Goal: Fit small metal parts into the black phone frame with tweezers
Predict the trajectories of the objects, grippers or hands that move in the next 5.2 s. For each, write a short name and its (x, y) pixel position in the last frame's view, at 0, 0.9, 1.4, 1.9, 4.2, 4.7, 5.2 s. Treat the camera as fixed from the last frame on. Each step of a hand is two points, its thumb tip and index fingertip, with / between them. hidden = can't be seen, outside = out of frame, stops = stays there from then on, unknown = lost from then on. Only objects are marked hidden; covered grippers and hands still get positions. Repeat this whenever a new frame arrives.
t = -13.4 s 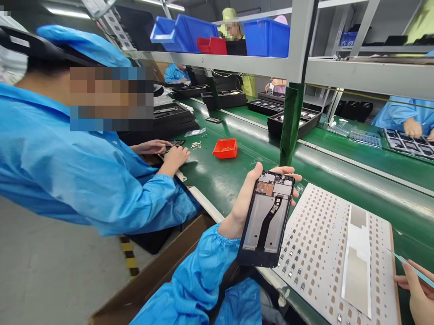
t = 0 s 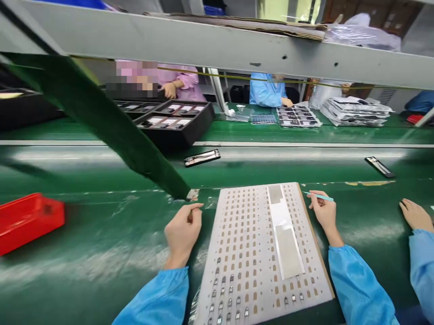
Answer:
teal tweezers: (320, 197) (319, 198) (320, 196) (316, 192) (347, 242) (330, 214) (316, 192)
black phone frame: (202, 158) (211, 155) (230, 155) (251, 254) (361, 222) (346, 212) hidden
left hand: (195, 209)/(201, 206) (217, 166)/(211, 151) (228, 170)/(227, 152) (247, 256)/(261, 229) (359, 220)/(355, 208) (303, 198)/(304, 185) (212, 202)/(211, 199)
right hand: (311, 193)/(310, 194) (309, 195)/(308, 196) (309, 193)/(310, 193) (309, 192)/(309, 188) (332, 248)/(337, 219) unknown

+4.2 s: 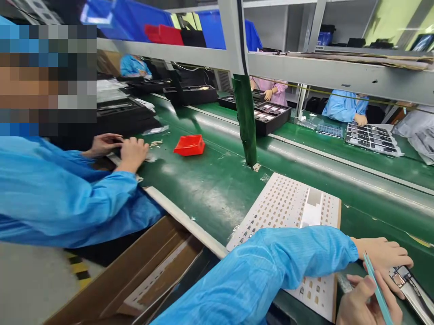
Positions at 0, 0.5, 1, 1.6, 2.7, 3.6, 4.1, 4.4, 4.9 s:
teal tweezers: (376, 289) (366, 247) (358, 217) (355, 218) stops
black phone frame: (411, 289) outside stops
left hand: (408, 284)/(409, 271) (340, 214)/(346, 204) (264, 179)/(264, 176) (264, 179)/(265, 179) (266, 177)/(263, 183) (262, 177)/(264, 176) (265, 177)/(265, 178) (267, 178)/(266, 178) (262, 177)/(265, 176)

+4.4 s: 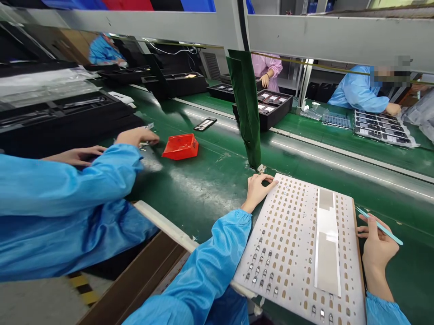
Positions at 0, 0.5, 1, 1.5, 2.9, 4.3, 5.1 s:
left hand: (276, 182)/(274, 182) (269, 180)/(273, 179) (275, 187)/(278, 184) (276, 188)/(280, 188) (274, 193)/(278, 192) stops
right hand: (368, 216)/(368, 215) (368, 216)/(368, 215) (368, 216)/(368, 215) (369, 216)/(369, 215) (367, 222)/(364, 224) (368, 219)/(360, 224) (368, 222)/(359, 225)

